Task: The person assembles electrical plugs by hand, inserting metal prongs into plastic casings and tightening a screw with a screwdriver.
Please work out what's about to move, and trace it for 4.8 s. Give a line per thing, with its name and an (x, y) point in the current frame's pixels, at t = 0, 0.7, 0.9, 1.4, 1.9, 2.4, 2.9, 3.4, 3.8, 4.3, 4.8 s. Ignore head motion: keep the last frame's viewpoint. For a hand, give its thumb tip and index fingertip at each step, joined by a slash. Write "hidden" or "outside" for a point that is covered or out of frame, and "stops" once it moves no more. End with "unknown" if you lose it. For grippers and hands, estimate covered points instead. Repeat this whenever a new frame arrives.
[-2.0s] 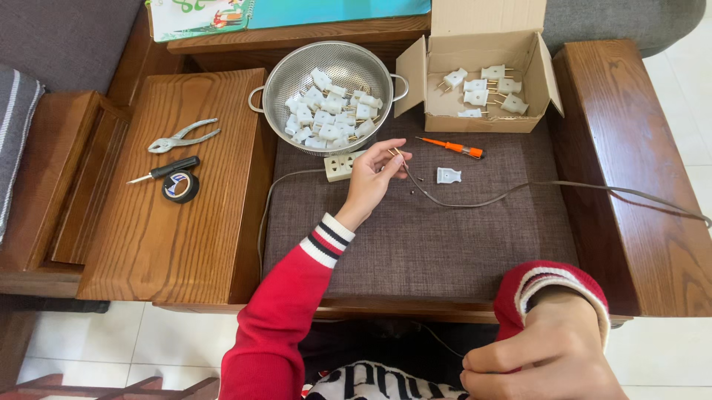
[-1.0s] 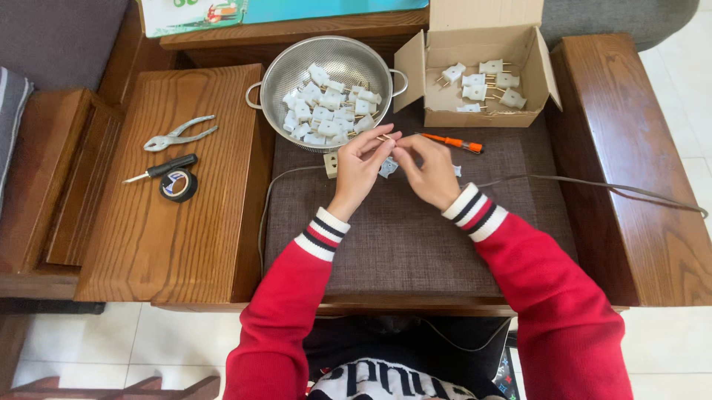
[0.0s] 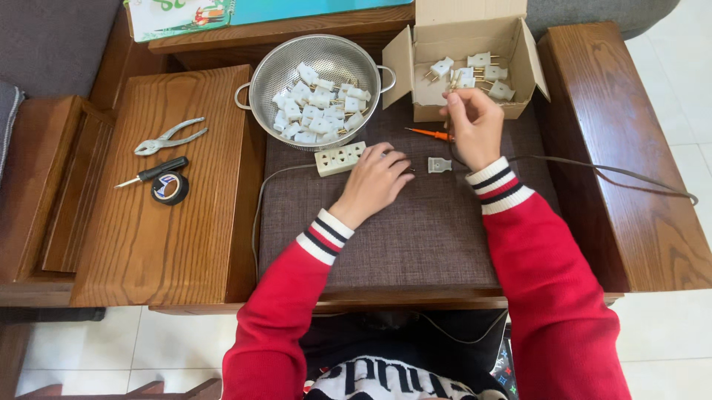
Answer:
grey cord with brass prongs: (452, 93) (428, 106) (436, 101) (440, 96) (438, 97) (438, 95) (434, 96) (434, 97) (437, 94) (433, 107) (398, 136)
white plastic plug casing half: (439, 164) (439, 164) (439, 164) (435, 176) (431, 184) (431, 184) (431, 184) (431, 184) (431, 182) (399, 144) (393, 137)
left hand: (411, 176)/(408, 164) (419, 167)/(415, 165) (416, 159)/(415, 156) (430, 181)/(430, 169) (423, 188)/(416, 160) (426, 179)/(413, 160) (382, 149)/(377, 141) (390, 164)/(389, 149) (431, 195)/(420, 173) (395, 149)/(398, 120) (398, 145)/(395, 131)
right hand: (451, 96)/(442, 95) (427, 113)/(424, 114) (435, 106)/(431, 110) (439, 104)/(435, 107) (440, 105)/(432, 106) (447, 101)/(433, 99) (444, 104)/(431, 102) (443, 105)/(429, 103) (444, 103)/(431, 101) (436, 108)/(430, 109) (403, 139)/(403, 135)

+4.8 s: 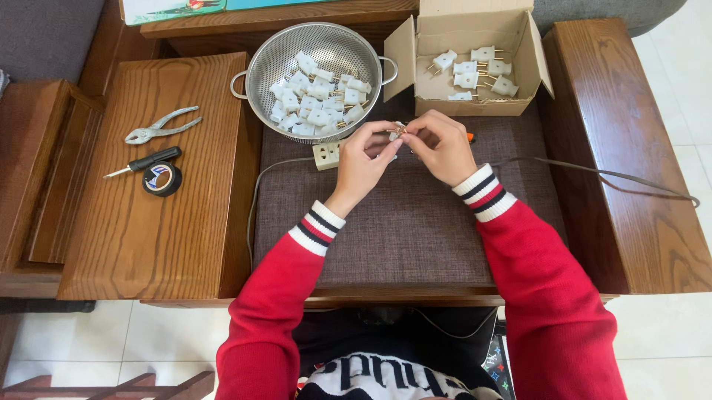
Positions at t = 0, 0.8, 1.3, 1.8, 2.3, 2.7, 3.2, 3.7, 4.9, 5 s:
grey cord with brass prongs: (400, 131) (383, 120) (374, 121) (342, 113) (384, 128) stops
white plastic plug casing half: (396, 132) (382, 125) (377, 122) (351, 110) (396, 138) (392, 139) (406, 120) (401, 124) (406, 132) (404, 134)
left hand: (401, 140)/(397, 125) (382, 126)/(372, 116) (373, 119)/(365, 111) (340, 105)/(337, 100) (388, 133)/(389, 128) (386, 131)/(390, 124) (388, 132)/(393, 125) (391, 134)/(389, 129) (389, 134)/(386, 117) (389, 134)/(387, 119)
right hand: (405, 134)/(405, 130) (407, 130)/(404, 135) (392, 140)/(394, 139) (361, 137)/(359, 133) (398, 127)/(389, 114) (398, 132)/(390, 119) (416, 114)/(412, 101) (411, 119)/(406, 106) (415, 123)/(405, 114) (414, 125)/(405, 119)

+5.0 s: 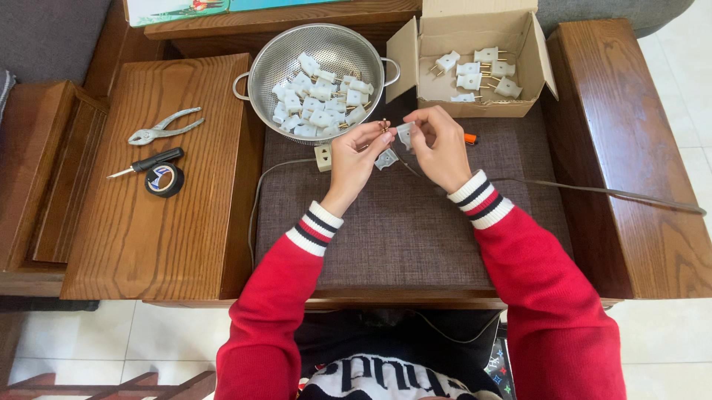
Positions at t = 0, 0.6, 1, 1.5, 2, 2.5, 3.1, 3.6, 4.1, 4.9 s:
grey cord with brass prongs: (387, 128) (392, 131) (396, 132) (403, 135) (406, 136) (406, 136) (391, 126) (385, 127) (378, 124) (389, 133)
white plastic plug casing half: (406, 134) (413, 141) (419, 145) (422, 142) (421, 143) (419, 142) (415, 124) (402, 140) (396, 141) (395, 142)
left hand: (391, 135)/(389, 119) (391, 135)/(385, 111) (398, 143)/(392, 117) (405, 146)/(407, 138) (405, 150)/(403, 142) (405, 147)/(404, 141) (393, 135)/(390, 123) (388, 131)/(386, 128) (382, 129)/(382, 119) (389, 132)/(390, 124)
right hand: (416, 125)/(408, 119) (405, 129)/(393, 127) (396, 134)/(394, 135) (403, 127)/(401, 131) (401, 123)/(406, 141) (404, 122)/(404, 139) (418, 115)/(408, 107) (394, 140)/(393, 126) (392, 147)/(386, 130) (393, 144)/(394, 134)

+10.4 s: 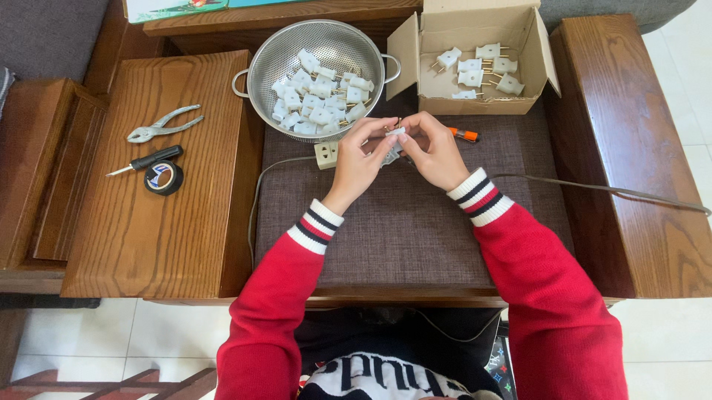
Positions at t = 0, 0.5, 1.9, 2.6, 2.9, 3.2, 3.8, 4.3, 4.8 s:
left hand: (395, 136)/(396, 116) (392, 135)/(396, 115) (399, 146)/(398, 115) (407, 149)/(400, 120) (407, 148)/(401, 136) (409, 150)/(402, 140) (409, 152)/(404, 139) (398, 138)/(397, 127) (403, 142)/(399, 132)

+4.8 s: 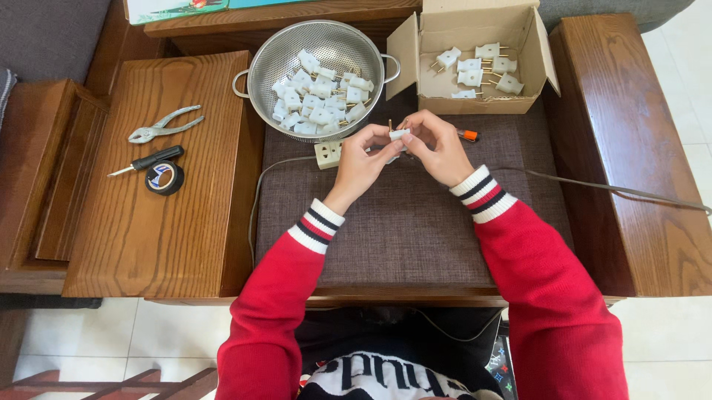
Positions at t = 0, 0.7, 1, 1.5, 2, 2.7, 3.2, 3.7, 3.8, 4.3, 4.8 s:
left hand: (403, 141)/(398, 132) (398, 139)/(397, 126) (395, 137)/(398, 121) (400, 140)/(400, 118) (399, 140)/(400, 111) (396, 139)/(405, 125) (396, 135)/(400, 125) (394, 137)/(389, 122) (393, 139)/(383, 113) (391, 133)/(394, 126) (388, 129)/(393, 124)
right hand: (403, 133)/(403, 131) (398, 138)/(400, 128) (399, 137)/(402, 129) (406, 127)/(402, 128) (411, 122)/(404, 129) (409, 125)/(401, 133) (399, 133)/(398, 125) (400, 135)/(400, 113) (399, 136)/(402, 113) (394, 143)/(397, 132) (394, 140)/(396, 130)

